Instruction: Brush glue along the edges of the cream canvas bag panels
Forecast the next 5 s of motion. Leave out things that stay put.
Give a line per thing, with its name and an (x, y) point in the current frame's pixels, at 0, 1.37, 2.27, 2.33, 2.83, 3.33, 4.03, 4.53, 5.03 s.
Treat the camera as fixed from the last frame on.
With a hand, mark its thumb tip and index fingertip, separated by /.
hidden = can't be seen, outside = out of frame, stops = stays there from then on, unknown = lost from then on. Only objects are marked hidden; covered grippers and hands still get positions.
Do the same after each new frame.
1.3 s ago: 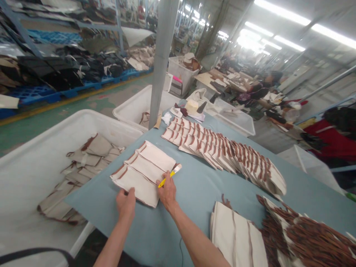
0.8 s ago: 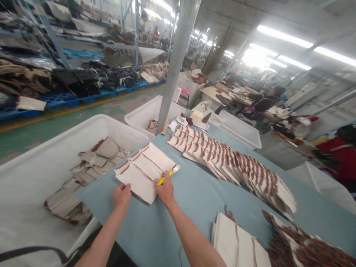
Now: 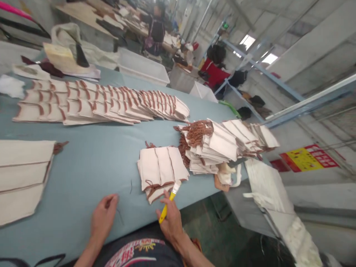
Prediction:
yellow-handled glue brush: (170, 200) (179, 192) (171, 174) (165, 173) (181, 193) (200, 201) (207, 209) (218, 262) outside
cream canvas bag with brown trim: (163, 167) (123, 195) (130, 199) (132, 203) (156, 210) (165, 219) (165, 233) (135, 227) (146, 217)
left hand: (118, 193)/(116, 198) (96, 198)/(98, 198) (111, 233)/(119, 222) (116, 240)/(125, 227) (131, 223)/(129, 210) (163, 238)/(161, 227) (164, 254)/(166, 256) (144, 260)/outside (145, 262)/outside
right hand: (160, 211)/(159, 203) (167, 202)/(167, 197) (153, 193)/(153, 179) (149, 196)/(149, 179) (171, 199)/(171, 204) (189, 208)/(187, 211) (220, 231)/(191, 204) outside outside

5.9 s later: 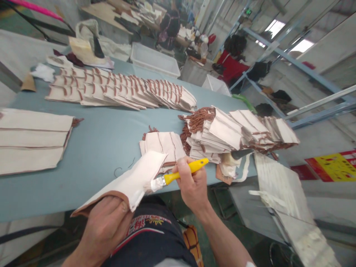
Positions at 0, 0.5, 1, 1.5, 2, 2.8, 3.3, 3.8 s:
yellow-handled glue brush: (175, 176) (161, 212) (171, 177) (165, 181) (161, 194) (161, 172) (174, 149) (176, 200)
cream canvas bag with brown trim: (129, 184) (131, 185) (138, 175) (143, 201) (137, 210) (140, 209) (148, 179) (140, 200)
left hand: (128, 201)/(135, 208) (128, 203)/(131, 215) (124, 195)/(129, 201) (136, 199)/(136, 191) (134, 206)/(134, 192) (130, 207)/(134, 191) (130, 203)/(132, 197) (134, 202)/(137, 208)
right hand: (175, 160)/(171, 178) (161, 195)/(157, 212) (180, 163)/(170, 180) (173, 178)/(159, 184) (164, 188)/(154, 194) (158, 177)/(150, 173) (172, 145)/(164, 145) (170, 203)/(161, 212)

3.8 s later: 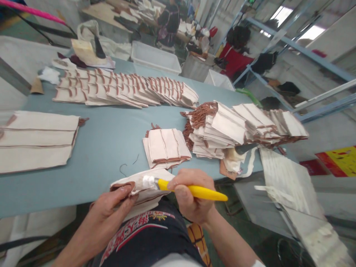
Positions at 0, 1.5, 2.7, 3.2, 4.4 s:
yellow-handled glue brush: (177, 188) (178, 179) (182, 141) (178, 188) (181, 173)
cream canvas bag with brown trim: (145, 191) (154, 198) (159, 177) (144, 198) (148, 178)
left hand: (138, 193)/(141, 199) (145, 194)/(149, 182) (149, 196)/(153, 193) (141, 197)/(146, 195) (142, 180)/(144, 182)
right hand: (171, 190)/(163, 199) (178, 169)/(165, 179) (180, 136)/(174, 138) (174, 186)/(165, 195) (184, 170)/(170, 177)

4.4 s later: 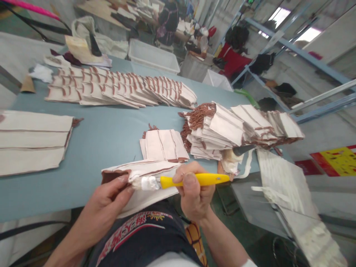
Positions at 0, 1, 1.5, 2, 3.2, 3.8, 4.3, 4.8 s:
yellow-handled glue brush: (177, 181) (173, 177) (177, 173) (153, 169) (189, 155) (180, 204) (176, 204) (172, 204)
cream canvas bag with brown trim: (144, 184) (152, 199) (152, 198) (155, 210) (159, 186) (157, 176) (152, 179) (153, 177)
left hand: (136, 186)/(139, 187) (138, 193)/(140, 182) (137, 191)/(141, 184) unknown
right hand: (180, 178)/(166, 185) (174, 172)/(162, 178) (174, 174)/(161, 173) (159, 168)/(150, 167) (204, 145)/(192, 153) (177, 213)/(167, 214) unknown

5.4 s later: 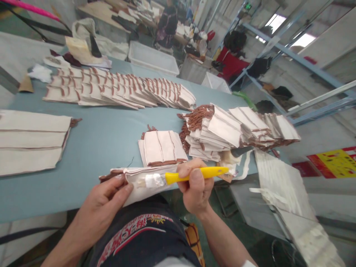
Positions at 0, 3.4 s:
yellow-handled glue brush: (179, 177) (170, 198)
cream canvas bag with brown trim: (145, 184) (130, 175)
left hand: (136, 184)/(137, 191) (122, 202)/(126, 214)
right hand: (191, 167)/(178, 178) (183, 177)/(170, 190)

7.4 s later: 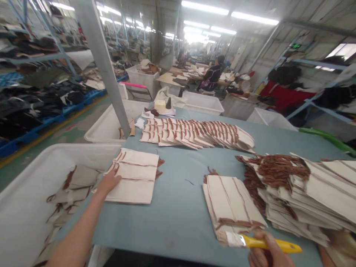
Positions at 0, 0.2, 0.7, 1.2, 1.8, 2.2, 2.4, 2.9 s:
yellow-handled glue brush: hidden (264, 246) (316, 256) outside outside (304, 225) (307, 246) (313, 252)
cream canvas bag with brown trim: (233, 200) (233, 200) (233, 200) (234, 195) (253, 204) outside outside (270, 253)

